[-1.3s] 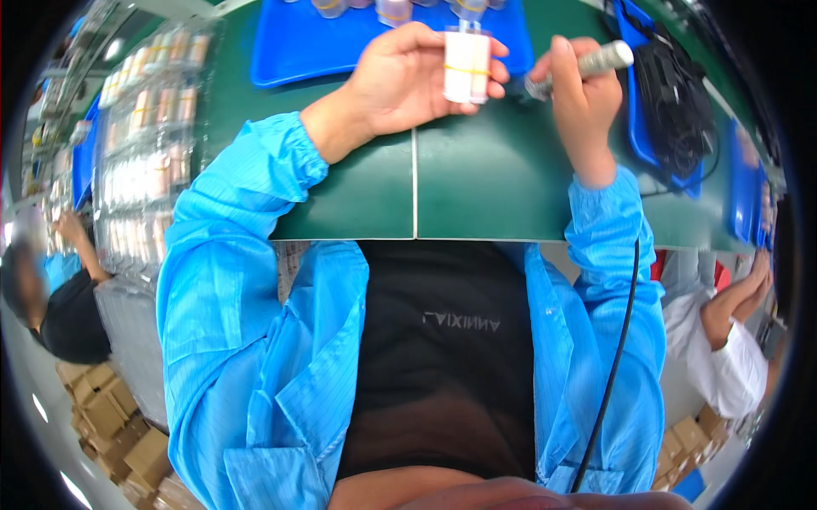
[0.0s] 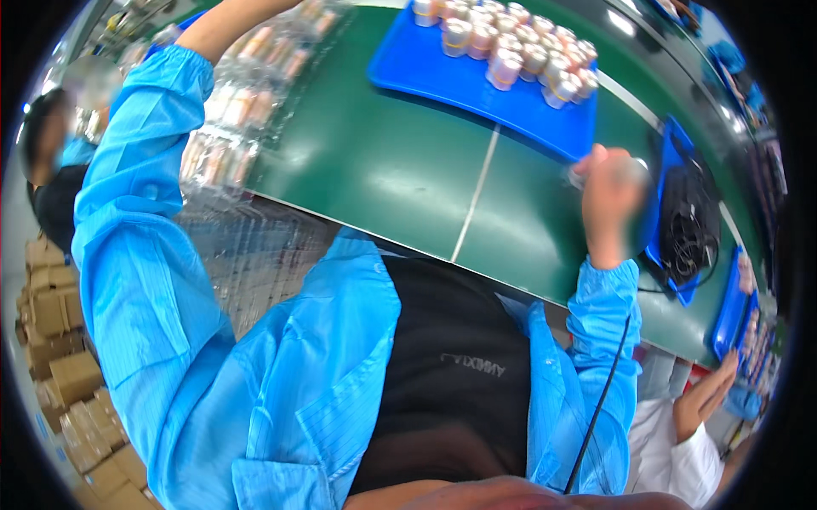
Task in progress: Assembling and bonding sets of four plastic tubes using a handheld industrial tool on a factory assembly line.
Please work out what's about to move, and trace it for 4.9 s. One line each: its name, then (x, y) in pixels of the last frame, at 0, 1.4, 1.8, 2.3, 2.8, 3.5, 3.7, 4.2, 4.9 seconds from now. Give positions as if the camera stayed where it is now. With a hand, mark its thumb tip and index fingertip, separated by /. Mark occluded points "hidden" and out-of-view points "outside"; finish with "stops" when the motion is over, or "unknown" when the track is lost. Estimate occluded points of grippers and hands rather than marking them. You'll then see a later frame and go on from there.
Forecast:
handheld bonding tool with white taped handle: (613, 173) (643, 190) (641, 199) (633, 190) (633, 190) (634, 193) (629, 194) (644, 198) (653, 190)
rubber-banded bundle of plastic tubes: (504, 69) (551, 177) (551, 179) (551, 179) (551, 180) (551, 179) (551, 180) (555, 177) (558, 180)
left hand: outside (541, 197)/(571, 172) (546, 196)/(568, 163) (548, 196)/(566, 164) (551, 198)/(567, 167) (543, 192)/(569, 166) (546, 194)/(576, 167) stops
right hand: (591, 146)/(590, 159) (642, 165)/(629, 170) (643, 176)/(629, 177) (623, 166)/(613, 171) (633, 166)/(619, 170) (639, 169)/(626, 172) (625, 170)/(614, 175) (652, 178)/(638, 176) (662, 167)/(641, 172)

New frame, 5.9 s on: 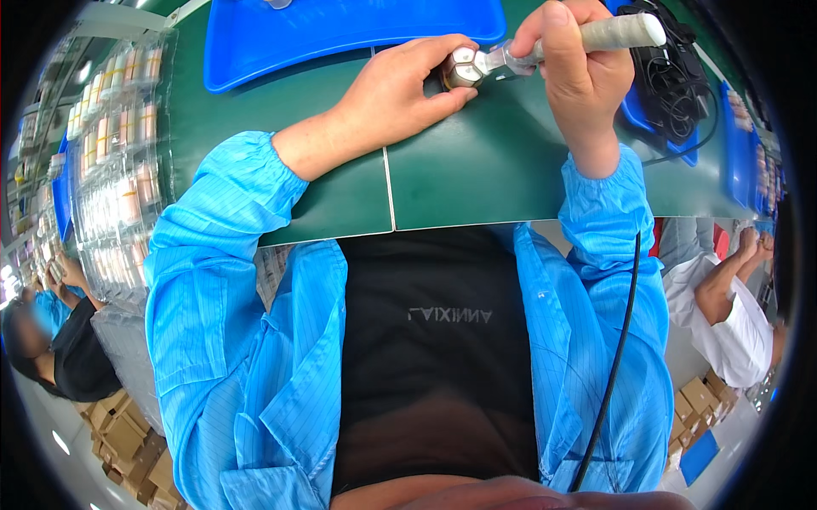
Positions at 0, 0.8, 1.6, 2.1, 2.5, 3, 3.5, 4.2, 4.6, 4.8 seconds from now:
handheld bonding tool with white taped handle: (577, 41) (579, 41) (565, 19) (568, 24) (561, 17) (558, 35) (547, 34) (549, 35) (553, 48) (568, 43)
rubber-banded bundle of plastic tubes: (462, 69) (461, 69) (440, 56) (452, 60) (446, 55) outside (92, 145) hidden hidden hidden
rubber-banded bundle of plastic tubes: hidden hidden hidden hidden hidden outside outside outside outside (421, 52)
left hand: (468, 95)/(475, 45) (467, 96)/(474, 47) (447, 37)/(467, 43) (427, 28)/(469, 40) (447, 34)/(472, 54) outside (92, 150)/(83, 160) outside (281, 5)/outside (424, 70)/(416, 20)
right hand: (581, 27)/(571, 43) (606, 37)/(590, 49) outside/(556, 15) outside/(558, 18) outside/(538, 10) (544, 1)/(537, 24) (528, 1)/(526, 21) (513, 8)/(517, 28) (512, 16)/(519, 33) (538, 7)/(536, 24)

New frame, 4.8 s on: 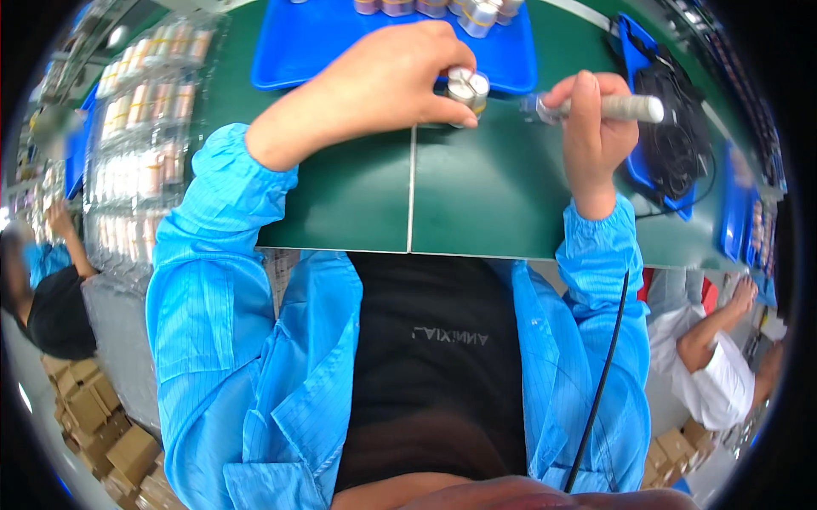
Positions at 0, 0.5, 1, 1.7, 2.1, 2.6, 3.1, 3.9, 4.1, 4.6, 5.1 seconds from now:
handheld bonding tool with white taped handle: (595, 108) (616, 132) (608, 120) (599, 105) (625, 107) (613, 109) (600, 100) (625, 104) (616, 108) (610, 115) (596, 106)
rubber-banded bundle of plastic tubes: (466, 93) (509, 120) (502, 115) (500, 114) (503, 116) (506, 115) (504, 114) (503, 118) (503, 114) stops
left hand: (465, 110)/(467, 63) (504, 143)/(517, 100) (502, 137)/(513, 91) (503, 140)/(509, 93) (505, 137)/(522, 92) (503, 135)/(521, 92) (505, 138)/(519, 91) (499, 134)/(522, 88) (496, 130)/(513, 90) (502, 137)/(509, 87) (504, 137)/(515, 90)
right hand: (576, 73)/(571, 87) (618, 105)/(600, 104) (598, 92)/(582, 95) (576, 79)/(569, 93) (635, 80)/(615, 90) (629, 101)/(612, 113) (580, 75)/(579, 95) (647, 82)/(626, 95) (621, 83)/(606, 99) (598, 85)/(593, 102) (584, 82)/(581, 99)

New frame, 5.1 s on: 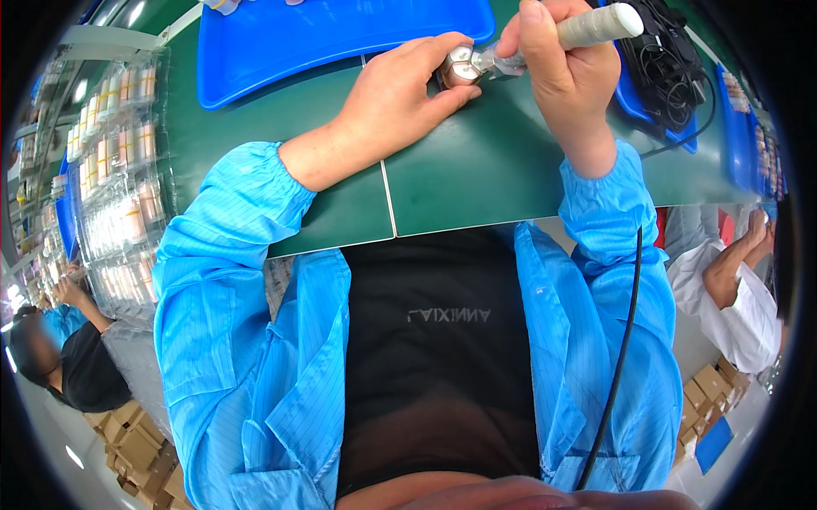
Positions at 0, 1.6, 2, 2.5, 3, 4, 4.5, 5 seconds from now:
handheld bonding tool with white taped handle: (562, 37) (542, 22) (533, 16) (537, 32) (532, 37) (520, 31) (561, 31) (589, 52)
rubber-banded bundle of plastic tubes: (460, 68) (450, 47) (445, 37) (161, 106) (96, 156) hidden hidden hidden
rubber-banded bundle of plastic tubes: hidden hidden hidden (208, 9) (208, 9) outside outside (469, 71)
left hand: (472, 94)/(472, 40) (420, 16)/(465, 27) (436, 19)/(464, 25) outside (99, 159)/(96, 175) outside (416, 1)/outside (479, 99)/(474, 44)
right hand: (541, 13)/(543, 33) (509, 4)/(509, 17) outside/(502, 17) (513, 5)/(516, 26) (503, 13)/(510, 33) (477, 11)/(497, 28) outside/(534, 21) (582, 16)/(568, 29)

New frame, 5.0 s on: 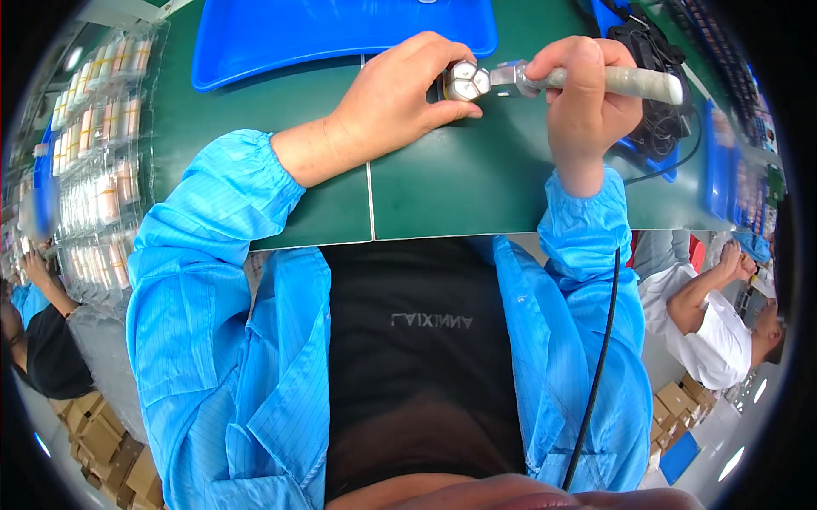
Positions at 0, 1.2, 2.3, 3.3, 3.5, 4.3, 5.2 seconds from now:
handheld bonding tool with white taped handle: (587, 79) (571, 65) (573, 61) (600, 59) (591, 64) (573, 60) (559, 47)
rubber-banded bundle of plastic tubes: (463, 83) (460, 79) (460, 81) (460, 82) (463, 81) (461, 79) (430, 29)
left hand: (470, 111)/(473, 57) (471, 104)/(479, 54) (465, 99)/(471, 58) (454, 93)/(477, 52) (464, 101)/(473, 56) (462, 101)/(481, 53) (404, 7)/(460, 5)
right hand: (587, 44)/(570, 55) (549, 37)/(537, 50) (551, 32)/(551, 55) (643, 52)/(623, 66) (592, 27)/(579, 52) (544, 30)/(548, 57) (536, 20)/(525, 36)

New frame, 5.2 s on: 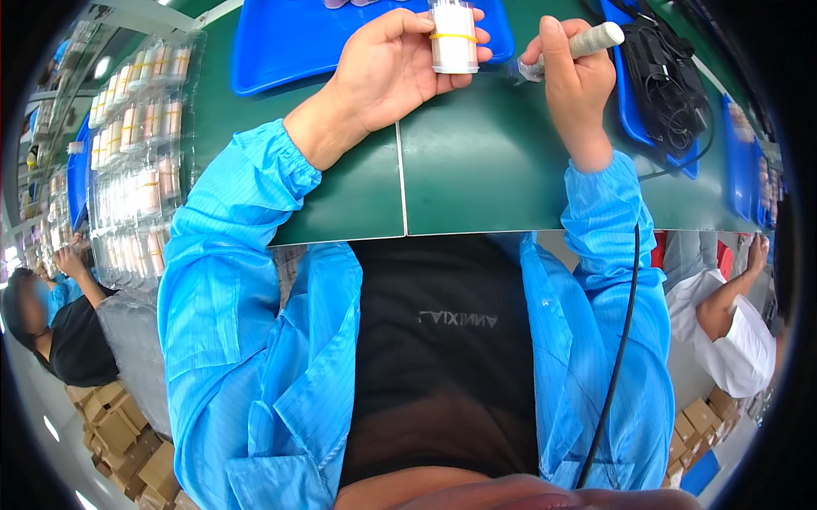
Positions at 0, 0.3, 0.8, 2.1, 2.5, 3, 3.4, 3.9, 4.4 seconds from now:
handheld bonding tool with white taped handle: (572, 48) (567, 50) (564, 49) (585, 60) (573, 53) (574, 45) (548, 47) (549, 51) (557, 64)
rubber-banded bundle of plastic tubes: (453, 37) (436, 32) (422, 31) (485, 91) (484, 89) (463, 55) (450, 49) (424, 45) (414, 28)
left hand: (428, 18)/(478, 14) (407, 9)/(473, 11) outside/(466, 6) (496, 124)/(487, 67) (496, 120)/(489, 66) (448, 28)/(492, 34) (426, 21)/(491, 29) (407, 9)/(476, 22) outside/(465, 1)
right hand: (547, 24)/(540, 41) (541, 26)/(538, 45) (535, 27)/(536, 46) (575, 31)/(572, 59) (543, 25)/(547, 50) (556, 21)/(556, 48) (512, 32)/(522, 45) (517, 29)/(530, 56) (519, 36)/(527, 56)

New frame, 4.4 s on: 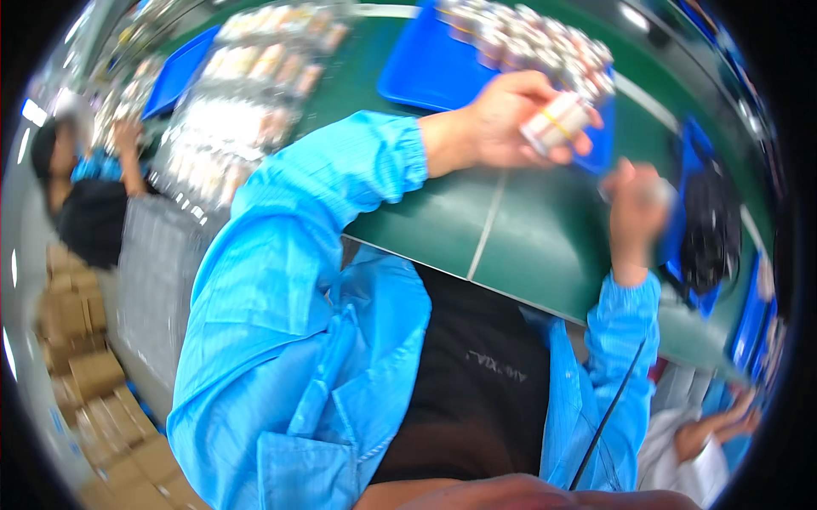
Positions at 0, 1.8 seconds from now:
handheld bonding tool with white taped handle: (638, 193) (620, 186)
left hand: (551, 80)/(599, 120) outside
right hand: (621, 161)/(619, 178) (601, 161)/(610, 181)

